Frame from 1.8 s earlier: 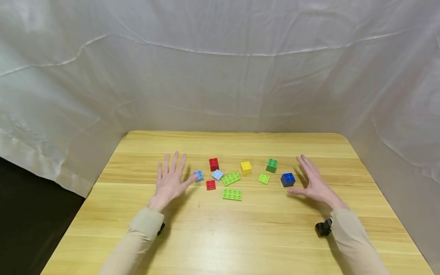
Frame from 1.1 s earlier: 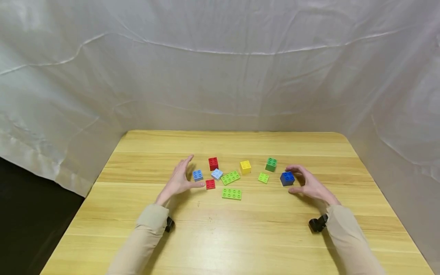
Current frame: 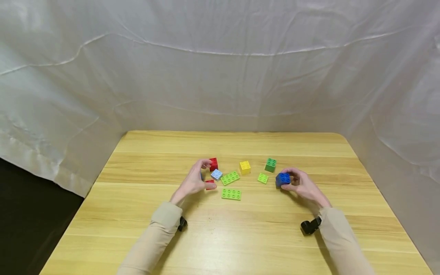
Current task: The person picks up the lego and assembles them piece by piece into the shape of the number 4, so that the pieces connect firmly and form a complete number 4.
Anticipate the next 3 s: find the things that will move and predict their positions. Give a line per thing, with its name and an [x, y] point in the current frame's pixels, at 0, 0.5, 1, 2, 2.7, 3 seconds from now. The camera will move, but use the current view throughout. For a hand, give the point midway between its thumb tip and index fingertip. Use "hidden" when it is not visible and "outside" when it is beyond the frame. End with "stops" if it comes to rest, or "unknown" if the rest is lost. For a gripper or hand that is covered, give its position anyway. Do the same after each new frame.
dark blue square lego brick: [283, 180] [279, 179] [274, 180] [270, 181] [266, 182] [263, 185]
left hand: [215, 174] [212, 164] stops
right hand: [282, 180] [278, 179] [273, 180] [269, 181] [265, 182] [262, 184]

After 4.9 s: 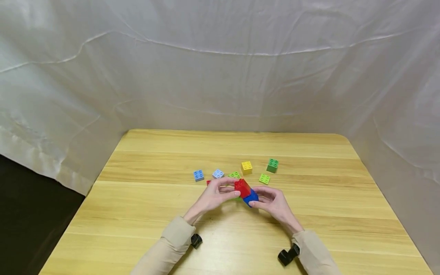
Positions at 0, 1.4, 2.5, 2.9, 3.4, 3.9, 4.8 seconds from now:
dark blue square lego brick: [252, 199] [252, 202] [250, 205] [245, 208] [252, 209] stops
tall red square lego brick: [243, 188] [243, 193] [242, 193] [241, 195] [251, 197] [255, 198] [256, 198]
left hand: [241, 187] [242, 192] [240, 192] [241, 196] [234, 193] [227, 193] [231, 195]

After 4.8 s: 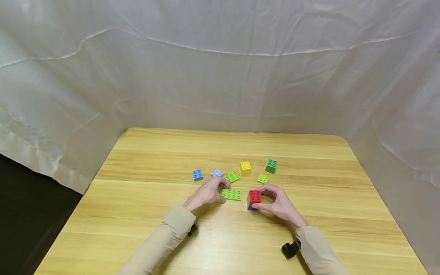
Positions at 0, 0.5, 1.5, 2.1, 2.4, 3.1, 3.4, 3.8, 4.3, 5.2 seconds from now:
long lime green lego plate: [232, 195] [232, 195] [240, 191] [246, 192] [248, 192] stops
left hand: [229, 195] [230, 196] [237, 192] [243, 192] [244, 193] [246, 194] stops

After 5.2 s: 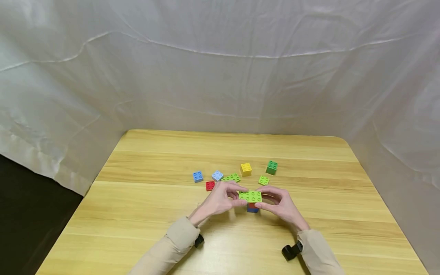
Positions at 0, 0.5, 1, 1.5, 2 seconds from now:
left hand: [249, 198] [248, 197] [233, 189] [230, 181] [232, 181]

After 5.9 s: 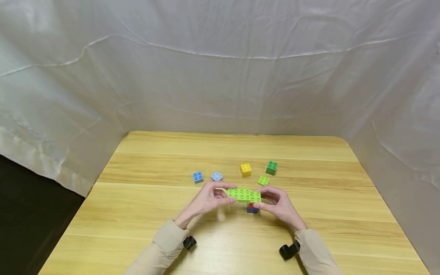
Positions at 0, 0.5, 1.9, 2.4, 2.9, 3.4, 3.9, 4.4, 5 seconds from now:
left hand: [236, 195] [237, 196] [244, 196] stops

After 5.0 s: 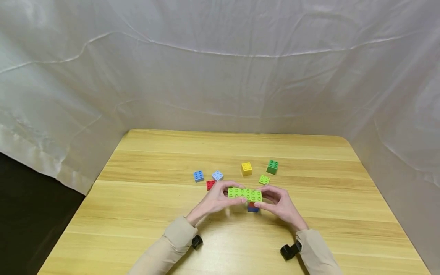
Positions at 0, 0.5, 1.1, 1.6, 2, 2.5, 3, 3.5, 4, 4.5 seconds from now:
small square lime green lego plate: [265, 180] [265, 180] [265, 180] [265, 180] [265, 180] [265, 180] [264, 186] [260, 191] [257, 194] [257, 195]
right hand: [257, 198] [265, 190] [270, 181] [267, 180] [266, 181] [267, 182] [267, 187] [264, 192] [259, 195] [258, 195]

